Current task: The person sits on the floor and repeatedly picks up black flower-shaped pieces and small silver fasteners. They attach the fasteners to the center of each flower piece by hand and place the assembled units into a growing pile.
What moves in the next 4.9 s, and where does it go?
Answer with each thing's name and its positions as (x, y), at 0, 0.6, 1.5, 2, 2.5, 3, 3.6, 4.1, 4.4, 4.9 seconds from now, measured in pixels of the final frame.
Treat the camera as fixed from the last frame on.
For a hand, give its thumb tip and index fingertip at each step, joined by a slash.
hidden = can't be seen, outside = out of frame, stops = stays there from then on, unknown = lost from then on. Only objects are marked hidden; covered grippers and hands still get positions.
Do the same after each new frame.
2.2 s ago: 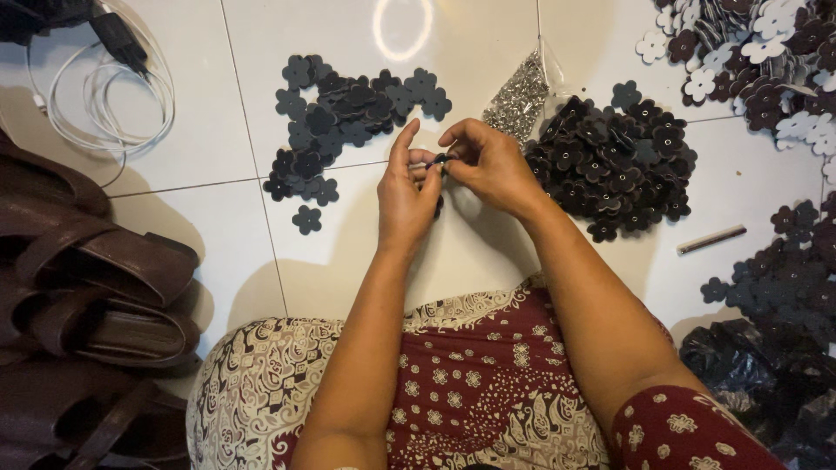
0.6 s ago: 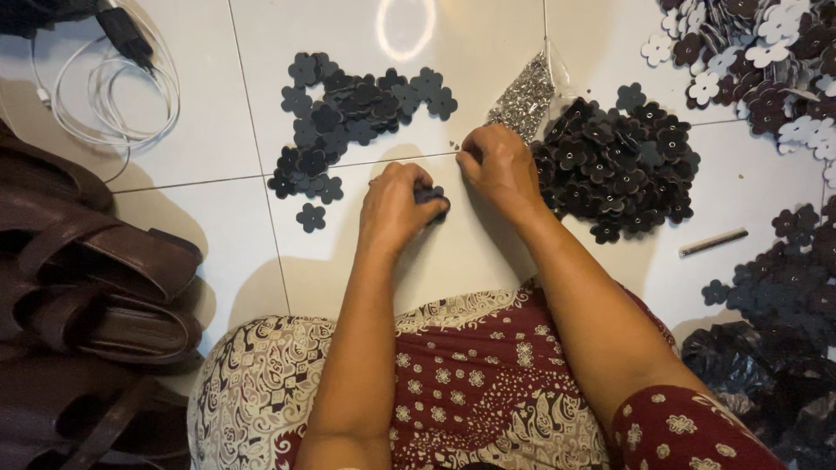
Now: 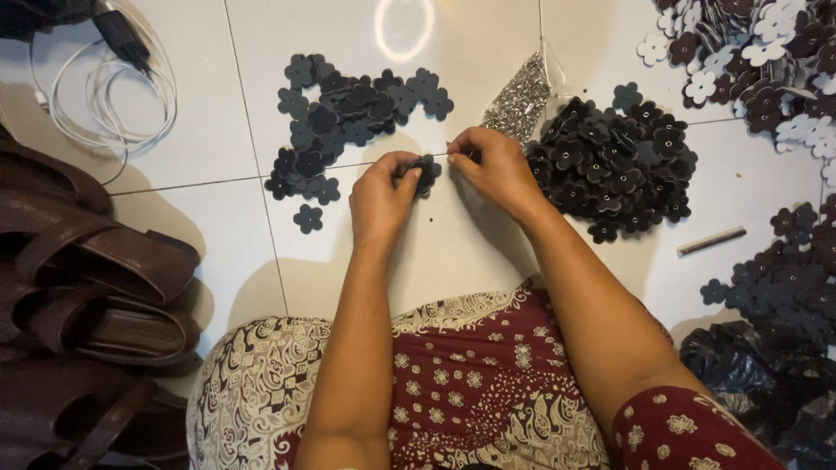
black flower piece: (426, 170) (425, 158) (434, 154) (435, 159) (445, 165) (495, 187) hidden hidden hidden hidden
black flower piece: hidden hidden hidden hidden hidden hidden (424, 169) (425, 162) (421, 149) (428, 148)
small silver fastener: hidden hidden hidden hidden hidden hidden (450, 146) (441, 150) (430, 153) (429, 154)
left hand: (416, 175)/(415, 163) (415, 157)/(415, 151) (425, 162)/(422, 144) (427, 165)/(419, 140) (437, 179)/(431, 137) (434, 169)/(427, 133) (419, 172)/(410, 158) (413, 161)/(409, 158) (412, 151)/(413, 143) (420, 153)/(420, 142)
right hand: (451, 159)/(454, 152) (438, 159)/(437, 156) (439, 163)/(444, 147) (446, 162)/(443, 145) (445, 173)/(444, 148) (489, 176)/(487, 168) (454, 148)/(462, 143) (445, 153)/(447, 145) (433, 157)/(432, 146) (436, 160)/(433, 146)

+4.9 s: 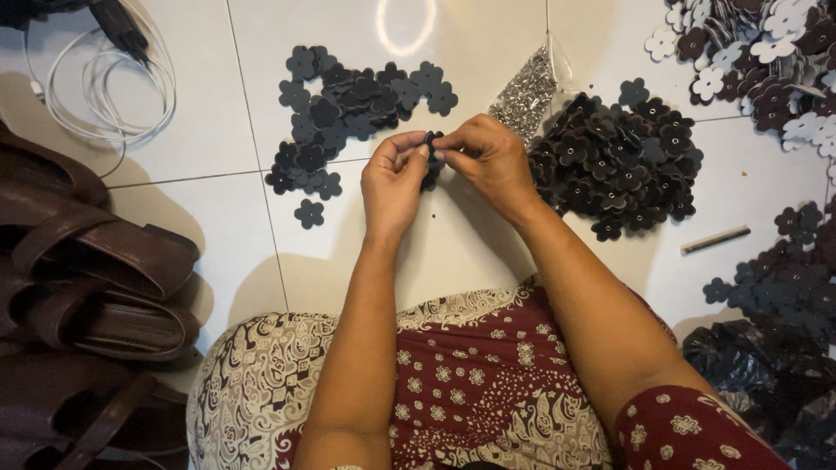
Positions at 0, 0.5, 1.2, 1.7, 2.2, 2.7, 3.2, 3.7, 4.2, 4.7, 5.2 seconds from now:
black flower piece: (432, 144) (444, 151) (440, 150) (434, 150) (437, 158) (446, 166) hidden hidden hidden hidden hidden
black flower piece: hidden hidden hidden hidden hidden hidden (427, 164) (427, 164) (426, 158) (417, 147) (430, 144)
small silver fastener: hidden hidden hidden hidden hidden hidden hidden hidden (453, 138) (434, 151) (431, 152)
left hand: (425, 149)/(424, 137) (430, 157)/(436, 149) (434, 157)/(434, 137) (424, 157)/(404, 118) (435, 165)/(421, 124) (443, 171)/(440, 136) (406, 159)/(400, 140) (413, 166)/(402, 145) (417, 165)/(409, 158) (414, 156)/(395, 120) (424, 155)/(395, 112)
right hand: (441, 156)/(438, 141) (444, 162)/(451, 140) (446, 157)/(450, 150) (452, 153)/(447, 149) (446, 167)/(448, 162) (453, 169)/(456, 173) (517, 135)/(521, 127) (458, 146)/(452, 131) (457, 146)/(454, 137) (438, 156)/(440, 147) (438, 157)/(441, 149)

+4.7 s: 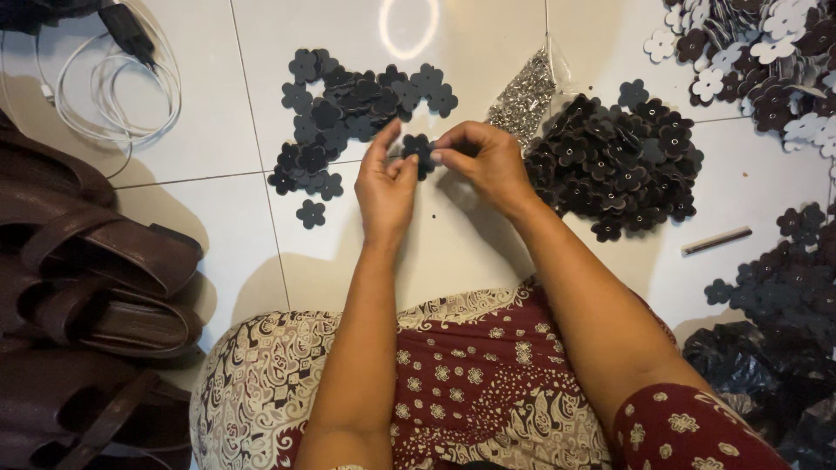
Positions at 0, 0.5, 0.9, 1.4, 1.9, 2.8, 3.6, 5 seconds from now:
black flower piece: (417, 149) (429, 146) (433, 151) (433, 158) (432, 156) (440, 163) hidden hidden
small silver fastener: (432, 153) (430, 154) (430, 154) (431, 155) (432, 155) (446, 168) hidden hidden
left hand: (413, 157)/(394, 122) (423, 157)/(394, 114) (429, 163)/(402, 117) (431, 165)/(426, 119) (431, 161)/(404, 115) (438, 171)/(407, 124) (441, 173)/(408, 142) (406, 166)/(401, 148)
right hand: (437, 157)/(439, 148) (437, 158)/(439, 150) (441, 162)/(447, 154) (448, 166)/(449, 152) (451, 159)/(444, 152) (455, 169)/(453, 158) (551, 147)/(554, 139) (454, 150)/(456, 144)

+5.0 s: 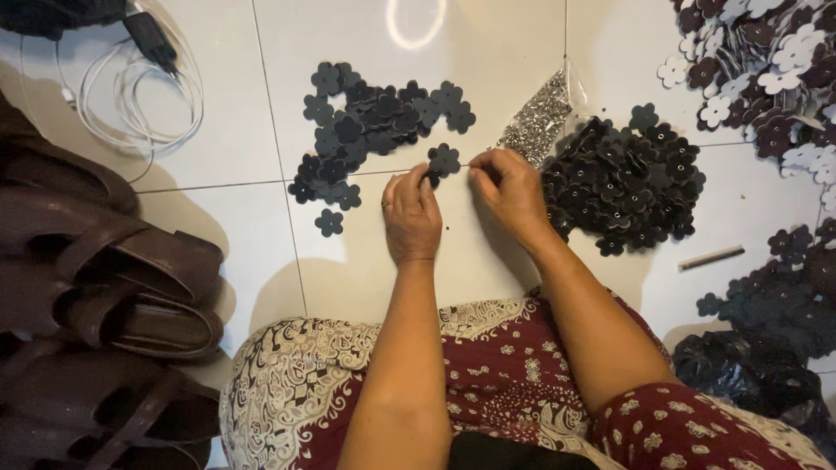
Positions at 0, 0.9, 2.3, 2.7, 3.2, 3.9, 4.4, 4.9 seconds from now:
black flower piece: (444, 159) (444, 159) (444, 159) (444, 159) (444, 159) (444, 159) (448, 176) (444, 183)
small silver fastener: hidden hidden hidden hidden hidden (489, 153) (470, 165) (466, 172)
left hand: (427, 185)/(423, 167) (429, 184)/(420, 153) (440, 188)/(428, 155) (443, 189)/(431, 156) (443, 180)/(429, 146) (467, 189)/(441, 162) (466, 192)/(445, 174) (428, 182)/(422, 180)
right hand: (474, 172)/(476, 166) (442, 190)/(443, 183) (450, 186)/(446, 170) (453, 186)/(455, 179) (497, 180)/(514, 184) (493, 158)/(496, 152) (478, 167)/(475, 161) (469, 175)/(467, 169)

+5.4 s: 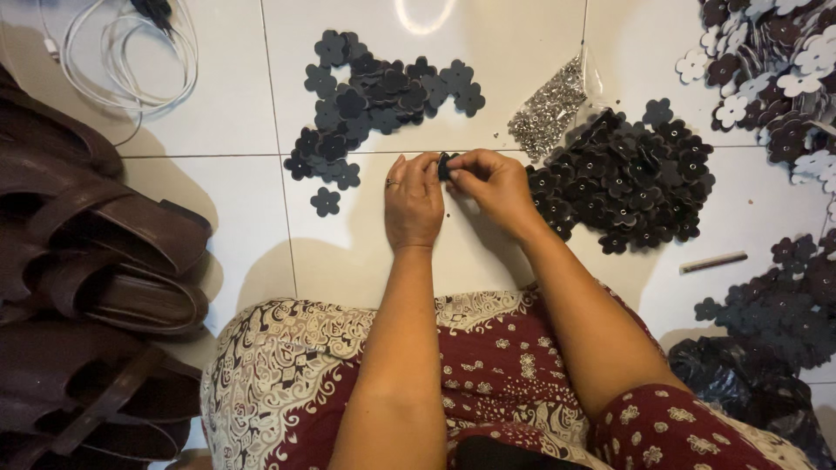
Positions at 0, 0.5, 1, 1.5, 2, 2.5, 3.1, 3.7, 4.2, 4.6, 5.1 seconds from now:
black flower piece: (445, 166) (443, 163) (443, 163) (446, 166) (450, 166) (453, 162) (553, 139) (587, 239) (621, 292) (595, 246) (617, 228)
small silver fastener: (449, 167) hidden hidden hidden hidden hidden hidden hidden (503, 180) hidden hidden
left hand: (434, 163)/(434, 155) (432, 165)/(429, 139) (435, 167)/(432, 136) (436, 167)/(431, 136) (438, 169)/(438, 140) (443, 168)/(440, 140) (453, 171)/(449, 150) (491, 175)/(486, 162) (499, 197)/(496, 189) (491, 169)/(489, 158) (509, 169)/(505, 158)
right hand: (455, 174)/(452, 166) (457, 170)/(454, 165) (453, 174)/(452, 168) (456, 171)/(456, 167) (454, 173)/(455, 169) (453, 171)/(453, 157) (525, 136)/(524, 121) (515, 164)/(505, 147) (506, 179)/(496, 168) (518, 168)/(512, 152) (528, 169)/(520, 155)

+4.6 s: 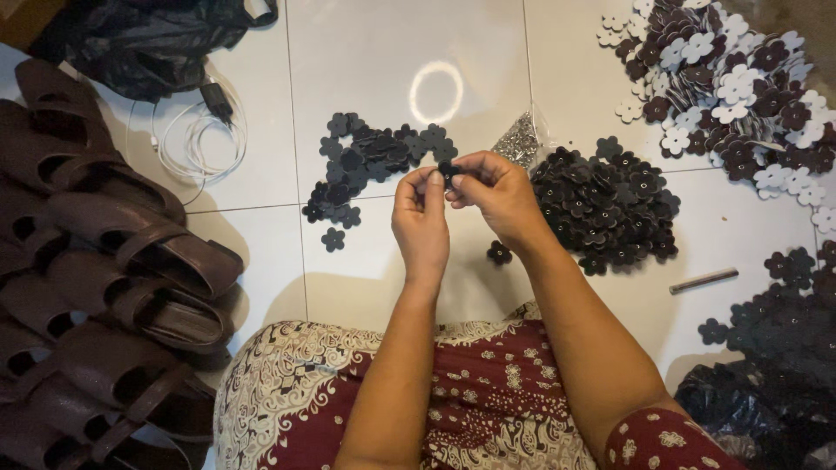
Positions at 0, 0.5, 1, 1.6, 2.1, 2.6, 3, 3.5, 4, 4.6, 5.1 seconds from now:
black flower piece: (447, 172) (456, 174) (484, 172) hidden hidden hidden hidden hidden hidden hidden hidden
left hand: (435, 177)/(435, 171) (455, 181)/(453, 175) (461, 187)/(452, 169) (435, 214)/(418, 195) (433, 213)/(419, 203) (428, 205)/(422, 195) (429, 206)/(423, 195) (426, 205)/(423, 197) (431, 204)/(422, 195) stops
right hand: (457, 176)/(453, 167) (469, 179)/(462, 170) (496, 174)/(493, 163) (472, 178)/(471, 169) (463, 182)/(466, 177) (436, 204)/(433, 196) (436, 202)/(435, 193) (439, 206)/(435, 198) stops

